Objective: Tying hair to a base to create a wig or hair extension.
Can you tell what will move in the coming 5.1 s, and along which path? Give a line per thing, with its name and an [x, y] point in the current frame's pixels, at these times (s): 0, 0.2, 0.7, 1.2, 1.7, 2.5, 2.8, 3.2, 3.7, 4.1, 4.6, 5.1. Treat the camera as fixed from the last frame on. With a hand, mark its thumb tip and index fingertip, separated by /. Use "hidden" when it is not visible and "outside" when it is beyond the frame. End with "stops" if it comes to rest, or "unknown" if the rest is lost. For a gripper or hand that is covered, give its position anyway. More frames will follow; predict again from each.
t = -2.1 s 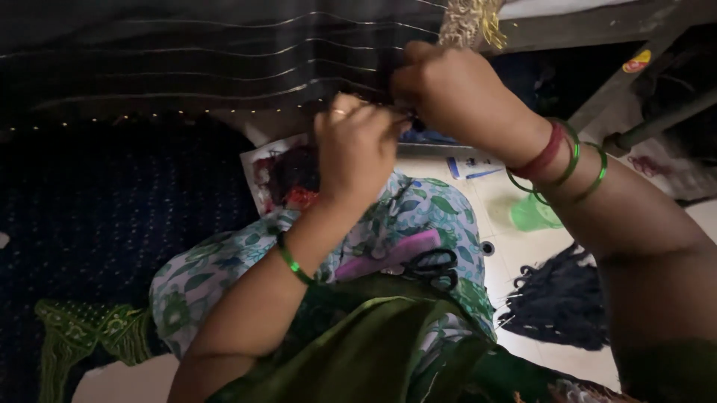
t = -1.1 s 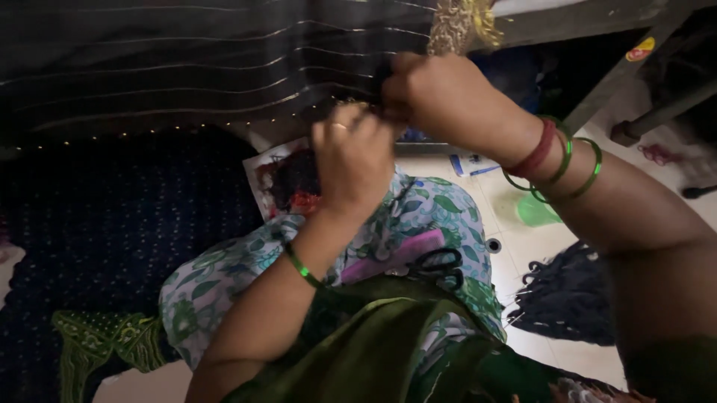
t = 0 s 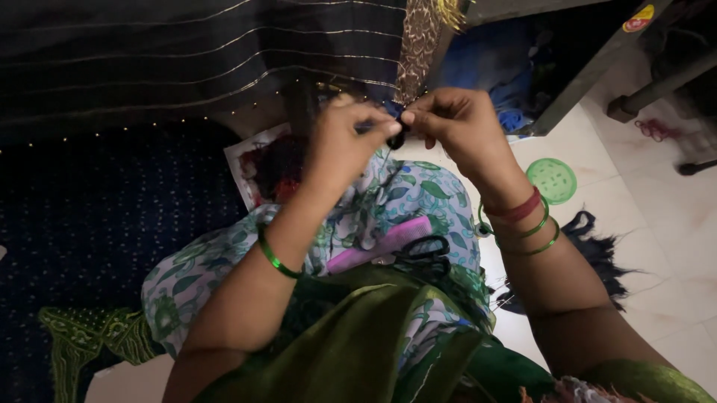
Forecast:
black fabric with gold stripes and border: [235, 58] [228, 58] [221, 58] [216, 61] [228, 60] [234, 63] [233, 57] [228, 57] [228, 60] [222, 65] [234, 60] [236, 59]
left hand: [396, 127]/[386, 121] [387, 121]/[377, 117] [401, 135]/[403, 122] [399, 126]/[395, 123] [394, 145]/[393, 139] [382, 137]/[388, 123] [387, 117]/[376, 121] [394, 128]/[392, 128] [389, 129]/[388, 129] [388, 132]/[379, 127] [397, 137]/[392, 132] [400, 139]/[395, 133]
right hand: [409, 117]/[406, 116] [407, 119]/[405, 119] [424, 134]/[424, 127] [404, 131]/[390, 120] [417, 109]/[414, 105] [416, 137]/[416, 134] [431, 135]/[408, 128] [418, 140]/[412, 131] [402, 124]/[402, 103] [406, 128]/[397, 114] [444, 126]/[452, 105] [425, 140]/[429, 119]

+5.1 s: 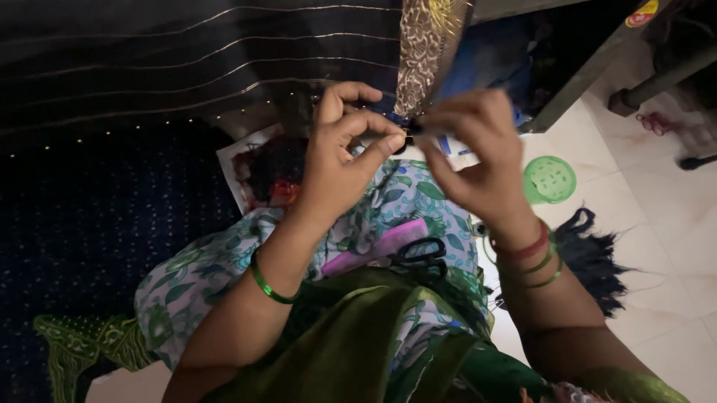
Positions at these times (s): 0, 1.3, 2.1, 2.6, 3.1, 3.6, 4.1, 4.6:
black-handled scissors: [399, 259] [399, 259] [469, 233] [460, 182] [500, 146] [451, 118] [444, 121] [449, 140]
small bunch of black strands: [401, 143] [398, 123] [375, 99] [373, 99] [384, 119] [378, 122] [382, 123] [372, 142]
left hand: [401, 140]/[395, 135] [391, 138]/[390, 135] [368, 101]/[361, 102] [360, 102]/[360, 105] [388, 103]/[395, 104] [383, 115]/[385, 118] [384, 117]/[389, 117] [372, 133]/[370, 131]
right hand: [426, 141]/[431, 121] [401, 176]/[398, 174] [484, 276]/[480, 264] [472, 225]/[487, 222] [515, 200]/[542, 183] [481, 163]/[498, 122] [460, 183]/[492, 138] [477, 180]/[492, 168]

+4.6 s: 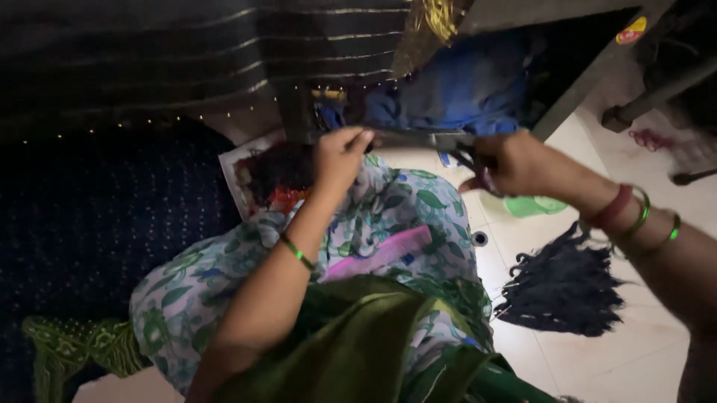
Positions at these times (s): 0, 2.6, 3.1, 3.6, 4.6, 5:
black-handled scissors: [444, 142] [392, 249] stops
small bunch of black strands: [369, 143] [486, 180] [476, 198] [476, 198] [476, 198] [485, 200]
right hand: [471, 181]/[485, 171] [494, 199]/[495, 205] [504, 231]/[503, 228] [487, 247]/[487, 246] [508, 190]/[503, 187] [450, 183]/[449, 179]

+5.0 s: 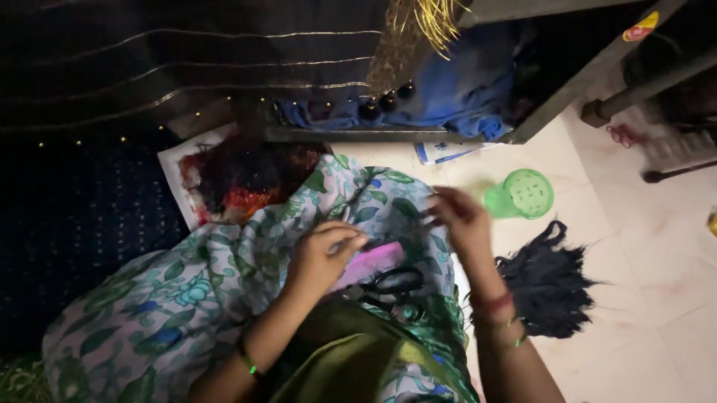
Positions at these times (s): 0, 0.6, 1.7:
small bunch of black strands: [476, 216] [482, 213] [351, 239]
left hand: [366, 243]/[363, 236] [340, 226]/[342, 219] [340, 244]/[349, 236]
right hand: [442, 202]/[440, 196] [480, 212]/[486, 216] [346, 216]/[345, 211]

